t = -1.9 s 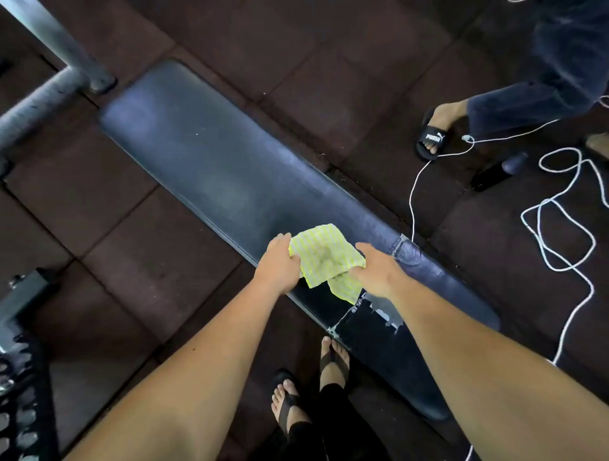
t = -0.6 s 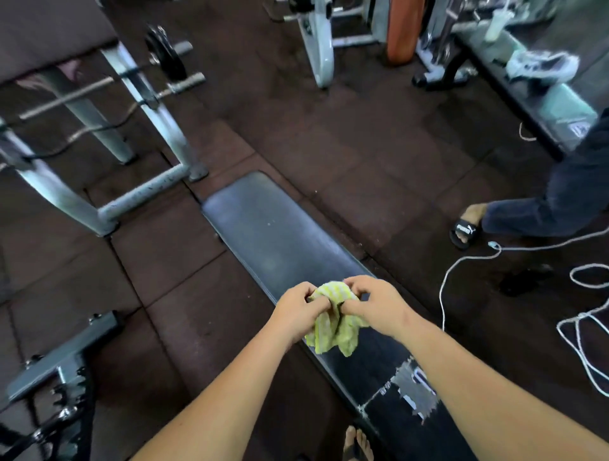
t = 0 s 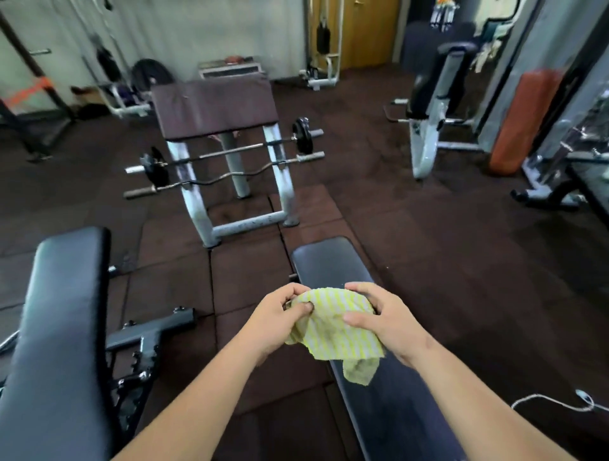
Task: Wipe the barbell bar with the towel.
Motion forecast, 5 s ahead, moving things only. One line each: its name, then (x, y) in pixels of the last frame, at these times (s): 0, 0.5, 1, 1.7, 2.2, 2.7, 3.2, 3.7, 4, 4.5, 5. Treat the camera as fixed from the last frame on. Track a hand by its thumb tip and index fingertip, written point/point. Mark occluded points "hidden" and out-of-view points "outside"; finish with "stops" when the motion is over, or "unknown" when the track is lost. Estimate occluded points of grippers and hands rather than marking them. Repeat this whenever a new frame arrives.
yellow striped towel: (335, 328) (248, 283) (188, 242) (170, 231) (163, 233) (150, 210) (191, 177) (231, 150) (234, 146) (214, 124) (212, 113)
left hand: (307, 305)/(314, 301) (210, 278)/(217, 270) (151, 232)/(156, 232) (125, 222)/(135, 220) (150, 218)/(155, 210) (141, 204)/(141, 193) (182, 169)/(180, 165) (197, 156)/(195, 152) (200, 151)/(197, 148) (182, 127)/(180, 125) (180, 119)/(178, 118)
right hand: (340, 321)/(341, 296) (272, 276)/(281, 275) (207, 241)/(229, 237) (191, 227)/(178, 228) (157, 220)/(159, 211) (138, 216)/(145, 180) (193, 179)/(191, 166) (236, 152)/(230, 140) (236, 146)/(232, 135) (215, 125)/(214, 116) (213, 113)/(211, 106)

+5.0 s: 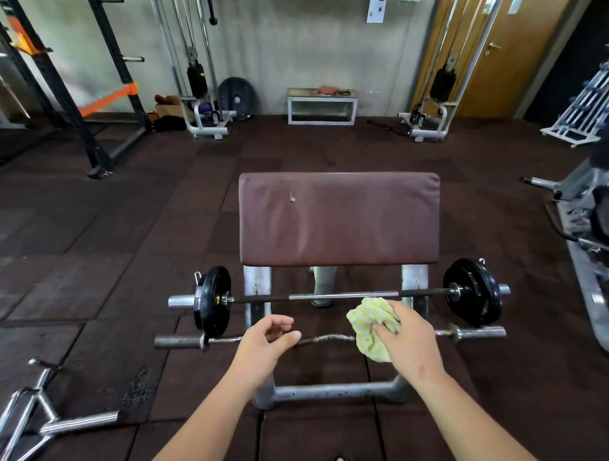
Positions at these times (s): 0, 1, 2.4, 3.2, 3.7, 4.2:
yellow striped towel: (372, 327) (351, 279) (323, 299) (326, 295) (305, 294) (364, 293)
left hand: (298, 334)/(294, 323) (303, 286)/(300, 278) (294, 306)/(290, 295) (285, 302)/(287, 292) stops
right hand: (376, 325)/(374, 307) (352, 280)/(358, 270) (323, 305)/(326, 295) (335, 305)/(332, 288) (305, 302)/(308, 286) (359, 300)/(368, 285)

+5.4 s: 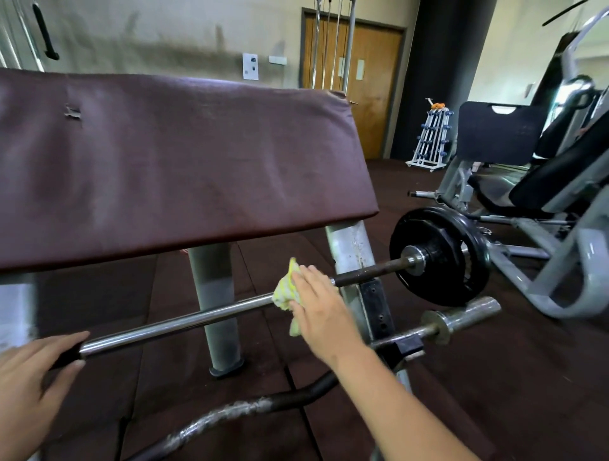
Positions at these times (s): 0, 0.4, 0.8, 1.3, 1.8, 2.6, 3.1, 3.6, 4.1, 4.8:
yellow striped towel: hidden hidden hidden (245, 305) (284, 288) (94, 342) (56, 353) (63, 353) (68, 352) (171, 323)

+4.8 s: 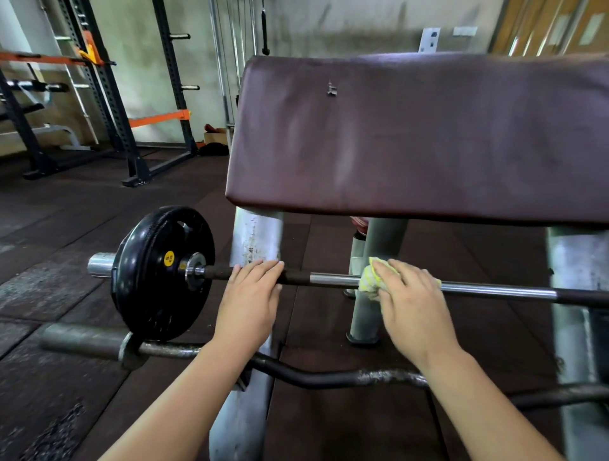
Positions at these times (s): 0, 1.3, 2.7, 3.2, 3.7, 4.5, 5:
yellow striped towel: (374, 279) (463, 286) (529, 291) (533, 294) (538, 289) (568, 306) (508, 286)
left hand: (276, 286)/(279, 265) (337, 288)/(345, 269) (424, 292)/(429, 277) (430, 292)/(444, 276) (448, 296)/(467, 276) (464, 295)/(484, 277) (453, 293)/(467, 276)
right hand: (386, 294)/(379, 264) (478, 304)/(469, 269) (550, 308)/(537, 270) (559, 314)/(546, 275) (554, 316)/(538, 278) (595, 307)/(577, 282) (520, 308)/(511, 275)

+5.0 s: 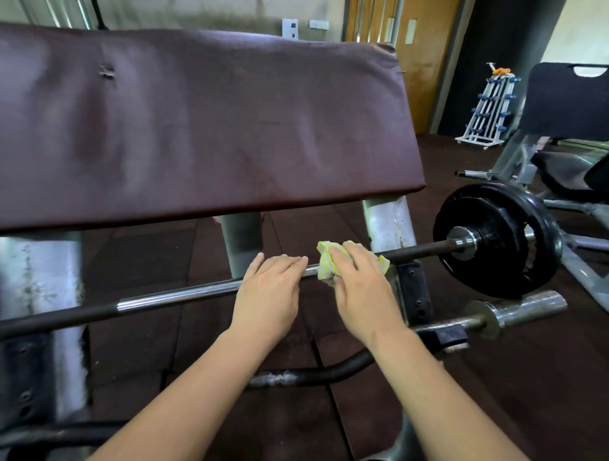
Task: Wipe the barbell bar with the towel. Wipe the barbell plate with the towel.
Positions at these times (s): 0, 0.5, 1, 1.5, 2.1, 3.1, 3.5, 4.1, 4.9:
yellow striped towel: (330, 262) (236, 280) (150, 292) outside hidden outside outside outside outside
left hand: (287, 281)/(298, 261) (206, 297)/(220, 275) (107, 306)/(126, 280) outside unknown
right hand: (340, 281)/(332, 252) (251, 298)/(240, 267) (171, 297)/(154, 265) outside unknown

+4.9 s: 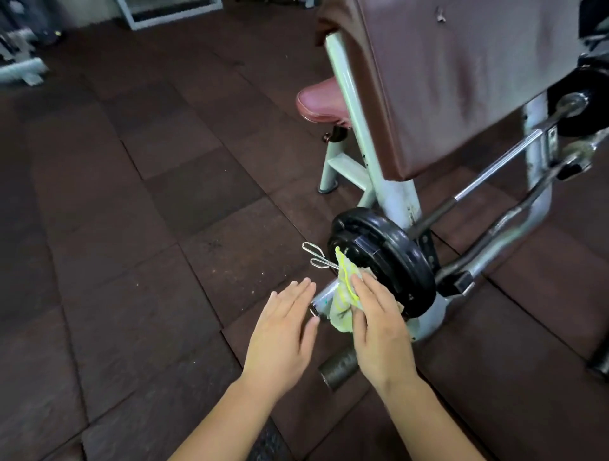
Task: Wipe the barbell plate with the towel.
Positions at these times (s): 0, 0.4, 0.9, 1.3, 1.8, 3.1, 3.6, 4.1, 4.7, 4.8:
yellow striped towel: (345, 293) (339, 296) (334, 301) (340, 301) (341, 302) (337, 307) (330, 307) (325, 304) (330, 307) (318, 299)
left hand: (315, 318)/(312, 284) (317, 323)/(314, 290) (309, 332)/(307, 298) (307, 329)/(306, 296) (307, 329)/(305, 296) (308, 333)/(308, 299) (301, 335)/(305, 302) stops
right hand: (361, 306)/(355, 276) (339, 313)/(345, 282) (333, 315)/(335, 285) (344, 314)/(347, 286) (348, 310)/(347, 283) (340, 317)/(339, 292) (334, 311)/(332, 281) (328, 306)/(322, 283) (332, 313)/(327, 287) (321, 303)/(316, 279)

